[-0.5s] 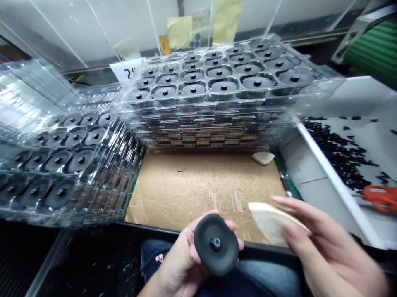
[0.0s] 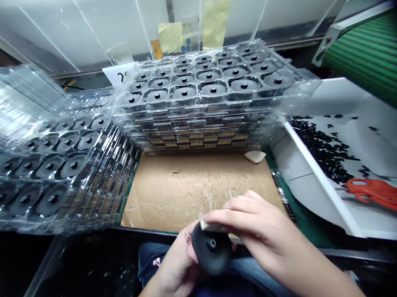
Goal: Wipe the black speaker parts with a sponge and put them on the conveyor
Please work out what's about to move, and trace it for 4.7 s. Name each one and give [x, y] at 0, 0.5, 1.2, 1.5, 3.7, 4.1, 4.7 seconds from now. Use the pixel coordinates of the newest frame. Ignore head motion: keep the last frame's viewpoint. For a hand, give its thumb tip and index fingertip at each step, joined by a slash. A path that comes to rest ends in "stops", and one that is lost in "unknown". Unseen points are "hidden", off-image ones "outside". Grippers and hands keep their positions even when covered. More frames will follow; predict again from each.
black speaker part: [212, 247] [197, 218] [193, 233] [193, 217] [190, 224] [190, 222] [193, 214]
cream wedge sponge: [210, 225] [183, 230] [194, 217] [179, 223] [193, 211] [232, 237] [171, 221]
left hand: [210, 249]/[222, 228] [195, 233]/[206, 212] [186, 226]/[192, 201] [191, 228]/[195, 205] [182, 235]/[194, 207] [179, 235]/[186, 199] [185, 234]/[191, 208]
right hand: [217, 230]/[196, 231] [211, 224]/[189, 216] [217, 222]/[203, 206] [198, 229]/[182, 216] [203, 220]/[187, 211] [232, 233]/[220, 225] [193, 236]/[175, 223]

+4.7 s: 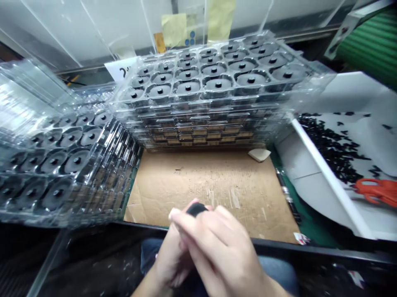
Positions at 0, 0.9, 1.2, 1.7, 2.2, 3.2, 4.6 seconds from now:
black speaker part: [197, 211] [194, 236] [201, 243] [200, 237] [198, 230] [200, 219] [200, 229]
cream wedge sponge: [176, 219] [221, 217] [193, 221] [173, 255] [212, 195] [186, 232] [227, 224]
left hand: [190, 232]/[195, 206] [183, 241]/[196, 209] [189, 240]/[201, 214] unknown
right hand: [198, 234]/[180, 220] [226, 216]/[219, 210] [222, 238]/[199, 228] [202, 253]/[188, 254] [219, 205]/[203, 200] [207, 237]/[189, 228] [222, 221]/[214, 213]

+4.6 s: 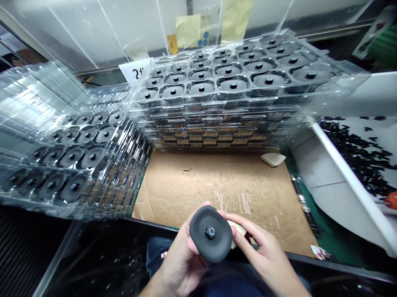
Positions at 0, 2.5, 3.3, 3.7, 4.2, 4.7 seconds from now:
black speaker part: [211, 233] [214, 239] [201, 227] [206, 231] [202, 231] [207, 236]
cream wedge sponge: [238, 230] [203, 214] [228, 204] [235, 207] [208, 219] [261, 235]
left hand: [205, 239]/[209, 208] [215, 236]/[216, 212] [199, 235]/[195, 204] [202, 244]/[202, 205] [194, 254]/[196, 208] [197, 263]/[202, 208]
right hand: [232, 227]/[224, 218] [226, 222]/[205, 219] [230, 208]/[218, 200] [235, 213]/[226, 198] [228, 231]/[210, 219] [255, 240]/[245, 223]

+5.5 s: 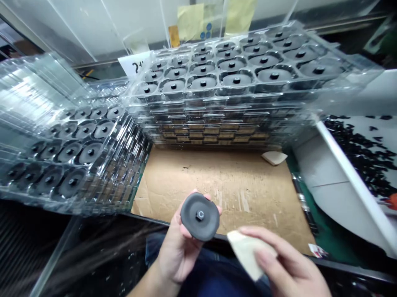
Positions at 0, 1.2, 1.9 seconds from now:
black speaker part: [200, 216] [201, 225] [212, 232]
left hand: [187, 227]/[194, 195] [184, 232]/[198, 203] [218, 255]/[184, 196]

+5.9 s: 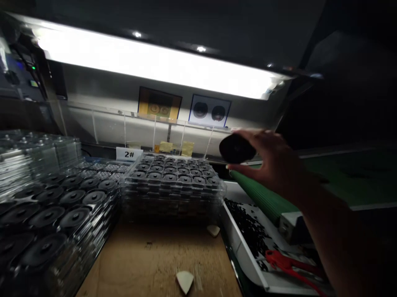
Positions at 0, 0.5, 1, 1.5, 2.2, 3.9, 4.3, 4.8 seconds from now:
black speaker part: [237, 148] [202, 260] [197, 258] [177, 273] [160, 262] [177, 268] [170, 264] [167, 264]
cream wedge sponge: [185, 281] [185, 281] [185, 281] [185, 281] [182, 277] [176, 246] outside [180, 255]
right hand: [227, 170]/[229, 137] [199, 263]/[199, 250] [196, 267]/[201, 241] [184, 288]/[182, 254] [182, 278]/[178, 271] [184, 249]/[175, 247] [188, 292]/[183, 292] [182, 257]/[178, 246]

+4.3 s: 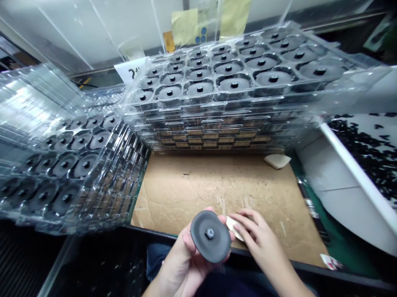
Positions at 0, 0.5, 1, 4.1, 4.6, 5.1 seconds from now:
black speaker part: [210, 236] [206, 225] [210, 243] hidden hidden [205, 267]
cream wedge sponge: [235, 228] [226, 217] [223, 263] [187, 244] [207, 234] [185, 234]
left hand: [188, 235]/[207, 213] [196, 232]/[198, 207] [200, 252]/[206, 214] unknown
right hand: [237, 226]/[229, 220] [231, 224]/[222, 207] [231, 265]/[212, 261] [206, 252]/[188, 251] [206, 247]/[189, 251] [219, 244]/[197, 232]

